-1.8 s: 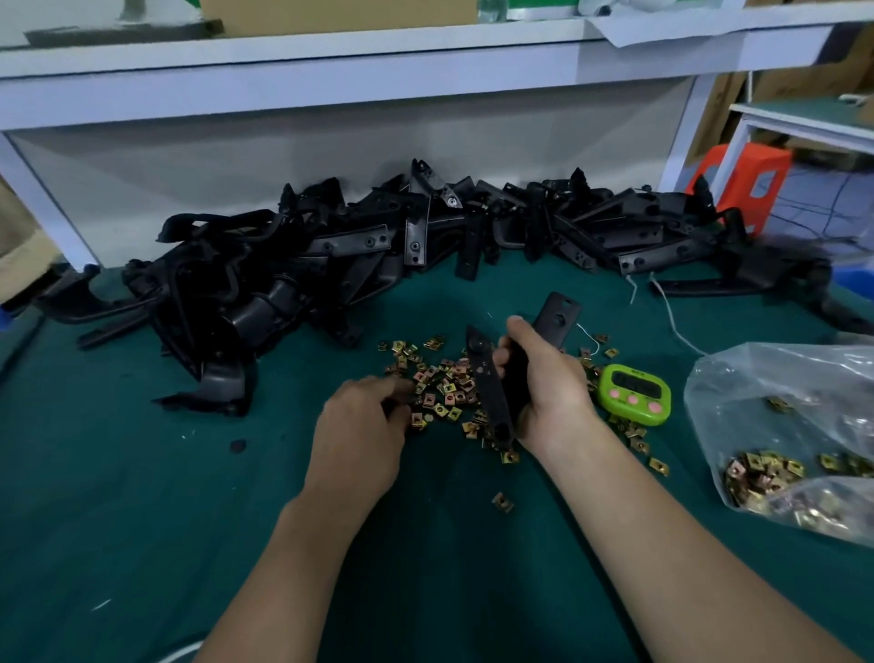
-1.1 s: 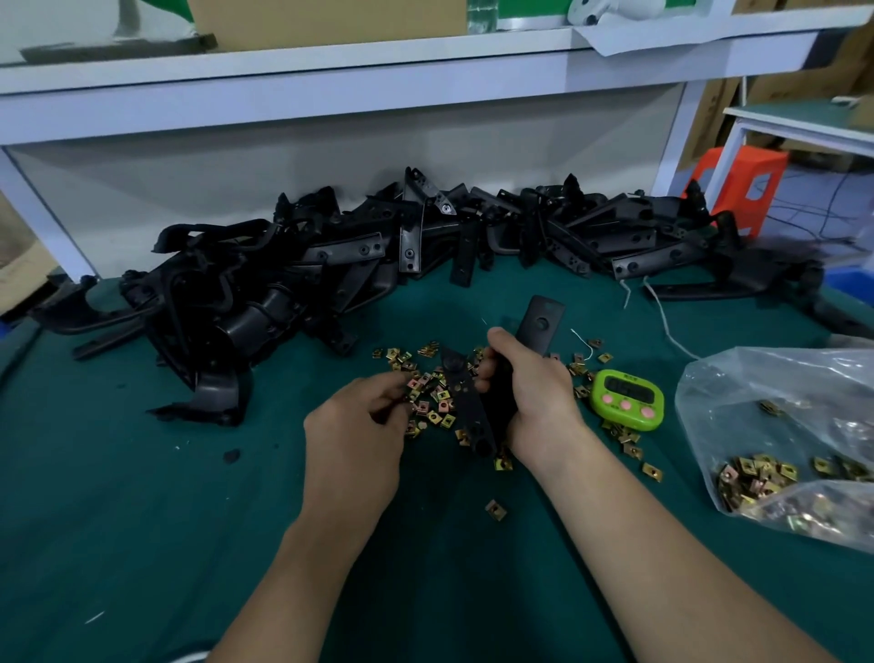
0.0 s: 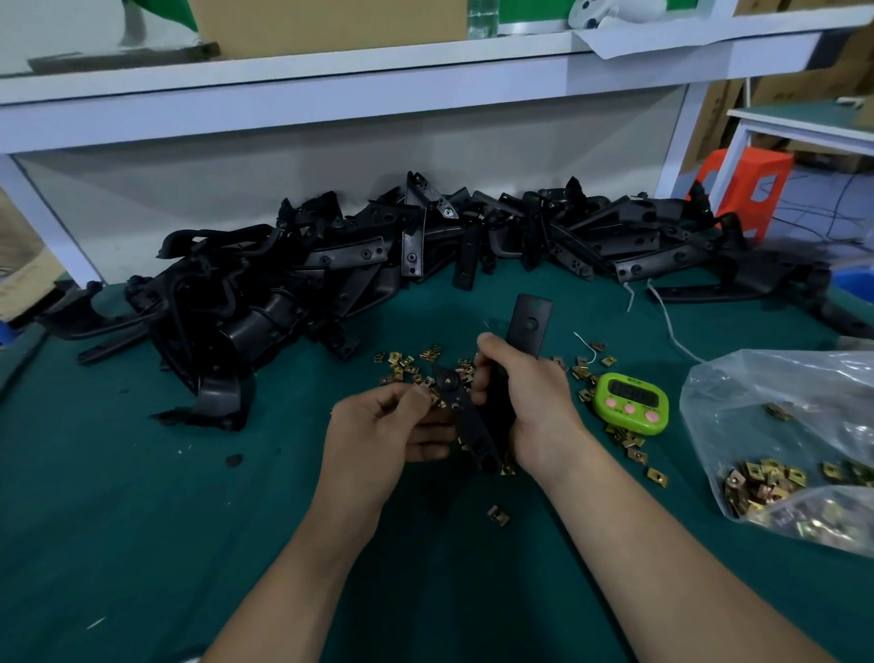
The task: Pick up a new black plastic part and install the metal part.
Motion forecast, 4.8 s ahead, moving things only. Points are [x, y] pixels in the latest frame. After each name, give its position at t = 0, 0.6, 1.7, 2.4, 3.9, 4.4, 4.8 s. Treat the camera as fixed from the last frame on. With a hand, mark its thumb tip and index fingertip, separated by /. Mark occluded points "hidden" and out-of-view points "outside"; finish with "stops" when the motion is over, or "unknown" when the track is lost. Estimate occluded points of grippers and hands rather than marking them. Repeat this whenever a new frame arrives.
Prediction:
black plastic bracket: [497, 395] [500, 394] [491, 398] [520, 387] [507, 397] [473, 380] [472, 378]
brass clip nut: [434, 398] [445, 403] [450, 409] hidden [446, 417] [424, 409] [429, 403]
left hand: [424, 388]/[447, 403] [447, 415]/[445, 391] [446, 412]/[446, 399] [373, 415]/[368, 378] [446, 430]/[447, 412] [429, 410]/[421, 400] [423, 405]/[435, 405]
right hand: [474, 339]/[473, 363] [477, 337]/[478, 363] [472, 338]/[474, 361] [509, 329]/[509, 347] [480, 336]/[487, 355] [423, 411]/[431, 401] [432, 406]/[439, 402]

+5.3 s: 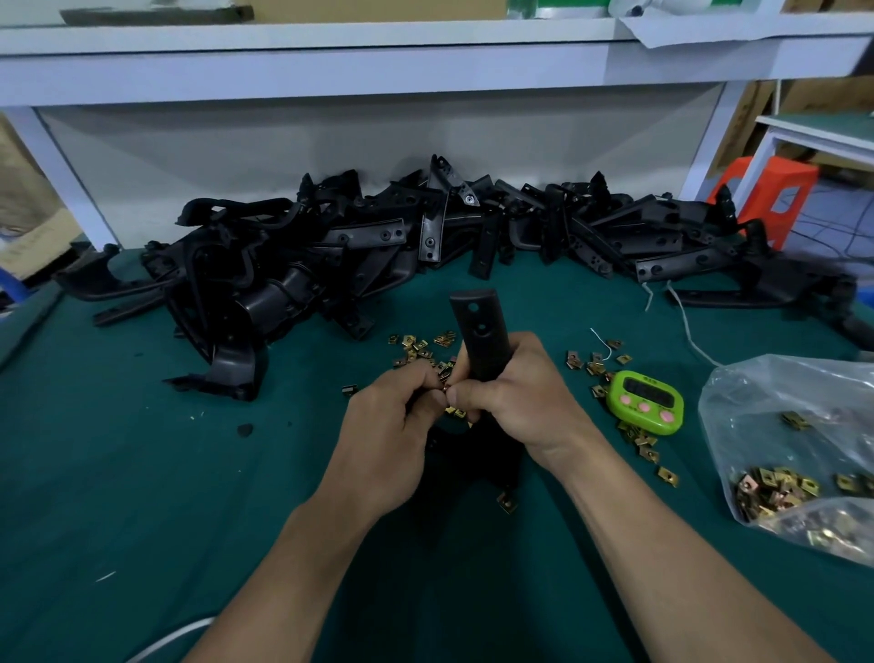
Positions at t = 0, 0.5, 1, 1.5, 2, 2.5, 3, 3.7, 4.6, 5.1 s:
black plastic bracket: [488, 366] [489, 368] [538, 371] [519, 382] [520, 383] [512, 392] [549, 367] [540, 374] [484, 419] [521, 383]
brass clip nut: [444, 390] [445, 393] [432, 375] [474, 401] [472, 398] [477, 397] [515, 358] [503, 364] [457, 447] [488, 370]
left hand: [439, 390]/[440, 414] [438, 390]/[438, 415] [428, 372]/[442, 373] [474, 398]/[480, 414] [465, 387]/[475, 405] [465, 389]/[481, 406] [445, 410]/[460, 375] [435, 380]/[442, 422] [426, 363]/[438, 392] [416, 358]/[425, 355]
right hand: [447, 395]/[457, 390] [446, 396]/[454, 390] [510, 318]/[503, 333] [492, 321]/[485, 345] [491, 325]/[483, 349] [489, 326]/[482, 352] [531, 315]/[526, 328] [519, 322]/[514, 330] [433, 398]/[435, 390] [481, 346]/[474, 343]

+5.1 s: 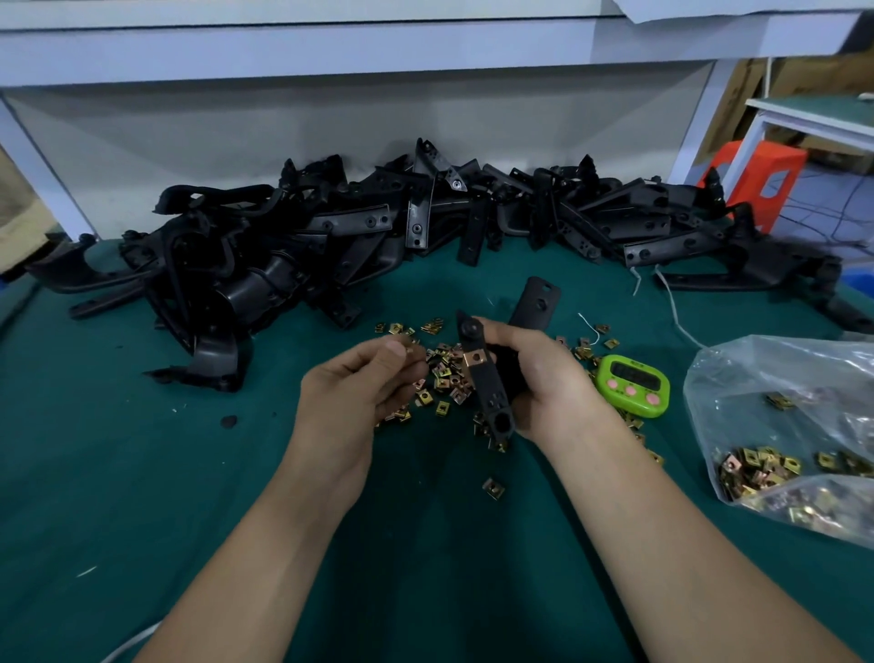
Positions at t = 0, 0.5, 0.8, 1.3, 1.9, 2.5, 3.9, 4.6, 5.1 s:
black plastic bracket: [508, 369] [506, 369] [507, 369] [509, 367] [512, 365] [510, 369] [490, 382] [501, 378] [507, 355]
brass clip nut: [475, 357] [471, 356] [472, 356] [475, 367] [475, 361] [473, 363] [456, 387] [462, 362] [473, 321]
brass clip nut: [411, 350] [462, 389] [466, 396] [472, 411] [474, 410] [472, 411] hidden [477, 407] [470, 368]
left hand: [401, 345]/[410, 342] [460, 392]/[454, 376] [472, 404]/[462, 386] [479, 419]/[468, 409] [478, 417]/[467, 406] [477, 418]/[468, 409] [491, 428]/[488, 379] [465, 404]/[470, 349] [508, 385]/[490, 298]
right hand: [467, 332]/[460, 329] [470, 326]/[469, 328] [472, 324]/[475, 325] [480, 319]/[482, 319] [482, 321]/[486, 319] [480, 322]/[485, 317] [473, 328]/[474, 334] [477, 334]/[483, 334] [529, 291]/[507, 311]

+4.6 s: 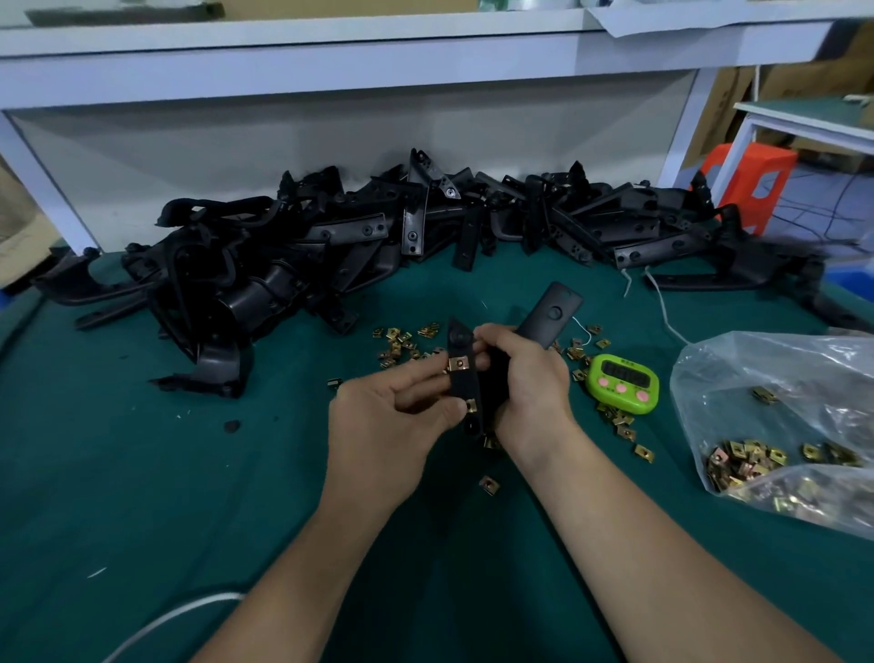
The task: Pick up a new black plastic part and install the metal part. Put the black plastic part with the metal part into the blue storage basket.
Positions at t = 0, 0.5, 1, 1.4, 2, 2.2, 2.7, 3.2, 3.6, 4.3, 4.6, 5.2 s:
black plastic bracket: [494, 377] [500, 355] outside outside hidden hidden hidden hidden hidden hidden hidden hidden
black plastic bracket: [468, 235] [468, 235] [468, 235] [468, 235] [468, 235] [468, 235] [468, 235] [474, 214] [488, 234] [462, 423] [456, 401] [500, 367]
brass clip nut: [457, 364] [466, 324] hidden hidden hidden hidden hidden hidden hidden hidden hidden hidden
brass clip nut: [471, 406] [465, 368] hidden hidden hidden hidden hidden hidden hidden hidden hidden hidden
left hand: [460, 403]/[464, 350] [500, 384]/[481, 301] outside outside [533, 300]/[557, 286] [461, 359]/[454, 336] [411, 395]/[412, 374] [422, 408]/[436, 384] [391, 365]/[356, 301] [382, 361]/[391, 342] [380, 364]/[386, 346] [413, 379]/[404, 351]
right hand: [471, 336]/[476, 336] [519, 294]/[499, 313] outside outside [808, 244]/[789, 251] [612, 269]/[595, 273] [488, 301]/[479, 292] [463, 251]/[486, 239] [505, 282]/[502, 272] [490, 386]/[557, 408] [522, 309]/[483, 343] [491, 340]/[484, 341]

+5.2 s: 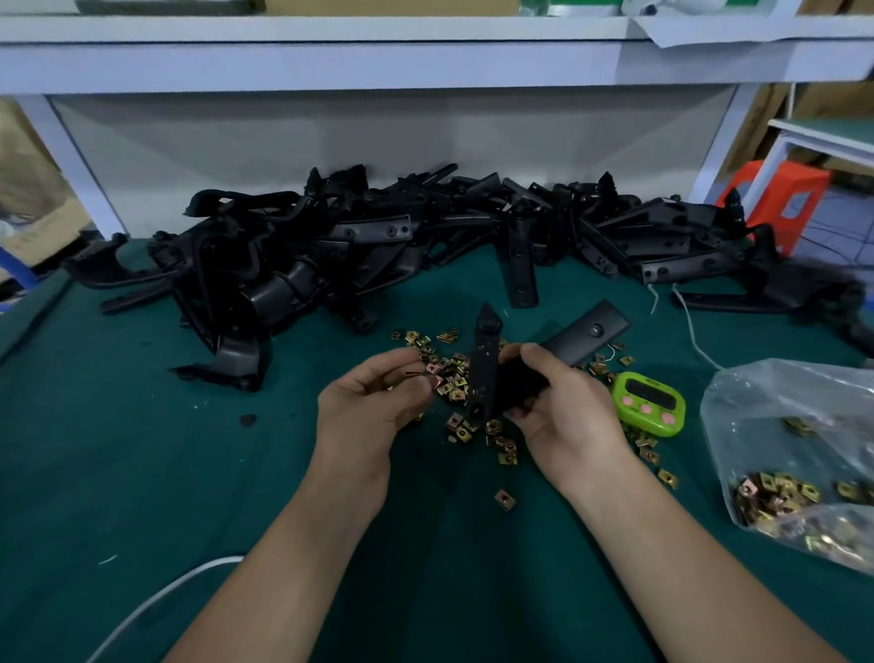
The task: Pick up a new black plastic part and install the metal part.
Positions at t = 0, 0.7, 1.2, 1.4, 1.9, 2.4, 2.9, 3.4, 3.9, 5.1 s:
black plastic bracket: [522, 379] [528, 389] [528, 390] [521, 392] [517, 393] [514, 398] [531, 386] [547, 385] stops
brass clip nut: [432, 381] [462, 384] [467, 386] [471, 388] [468, 383] [472, 392] [496, 371] [513, 361] stops
left hand: [432, 385]/[426, 356] [462, 397]/[470, 375] [470, 381]/[474, 394] [469, 376]/[480, 396] [460, 369]/[475, 393] [476, 388]/[476, 405] [447, 406]/[481, 376] [415, 413]/[418, 401] [438, 422]/[452, 385] [437, 407]/[456, 360]
right hand: [514, 350]/[507, 352] [510, 347]/[510, 361] [510, 346]/[514, 364] [504, 348]/[510, 366] [503, 348]/[507, 369] [502, 350]/[508, 366] [524, 340]/[532, 360] [535, 341]/[543, 353] stops

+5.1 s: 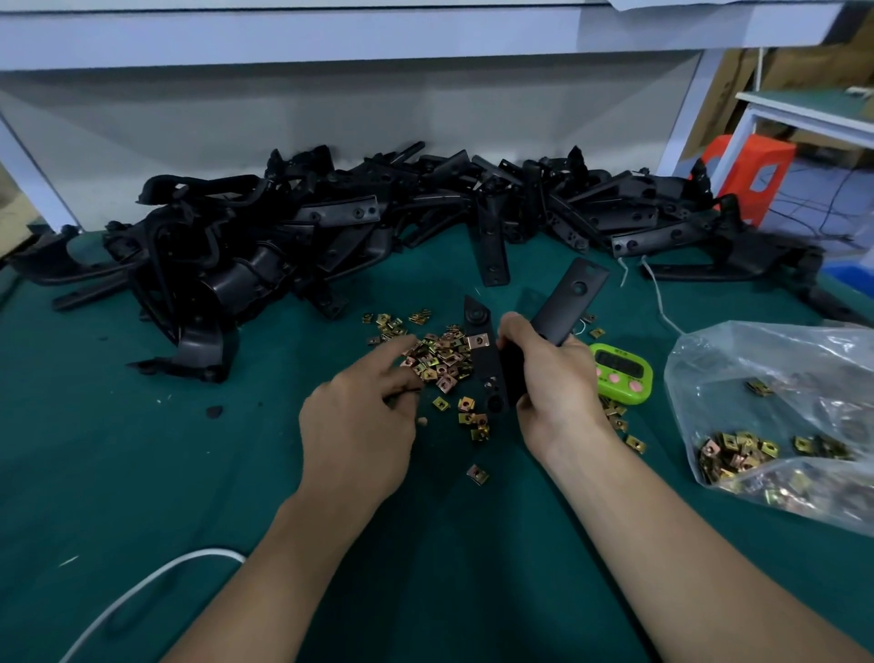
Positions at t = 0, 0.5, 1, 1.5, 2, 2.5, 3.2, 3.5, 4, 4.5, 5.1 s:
black plastic bracket: [513, 364] [515, 364] [514, 364] [512, 366] [511, 365] [511, 365] [506, 364] [510, 360] [506, 360] [494, 377] [510, 369]
brass clip nut: [478, 340] [480, 338] [478, 338] [477, 343] [475, 343] [475, 343] [468, 347] [474, 349] [469, 347] [457, 369] [480, 359]
brass clip nut: hidden hidden [446, 383] [457, 377] [464, 397] [468, 403] [470, 398] [479, 400] [475, 395] [487, 400] [503, 406]
left hand: [407, 388]/[424, 339] [494, 473]/[509, 448] [434, 371]/[437, 348] [458, 397]/[460, 373] [462, 393]/[460, 389] [465, 387]/[471, 388] [461, 393]/[465, 380] [468, 396]/[472, 381] [466, 397]/[461, 386] [484, 412]/[472, 376] [504, 411]/[506, 388]
right hand: [498, 319]/[513, 330] [498, 320]/[513, 335] [497, 319]/[510, 333] [498, 320]/[511, 335] [498, 321]/[509, 331] [497, 319]/[506, 330] [491, 314]/[497, 326] [503, 309]/[506, 330] [500, 311]/[503, 331] [489, 320]/[493, 352] [491, 325]/[508, 351]

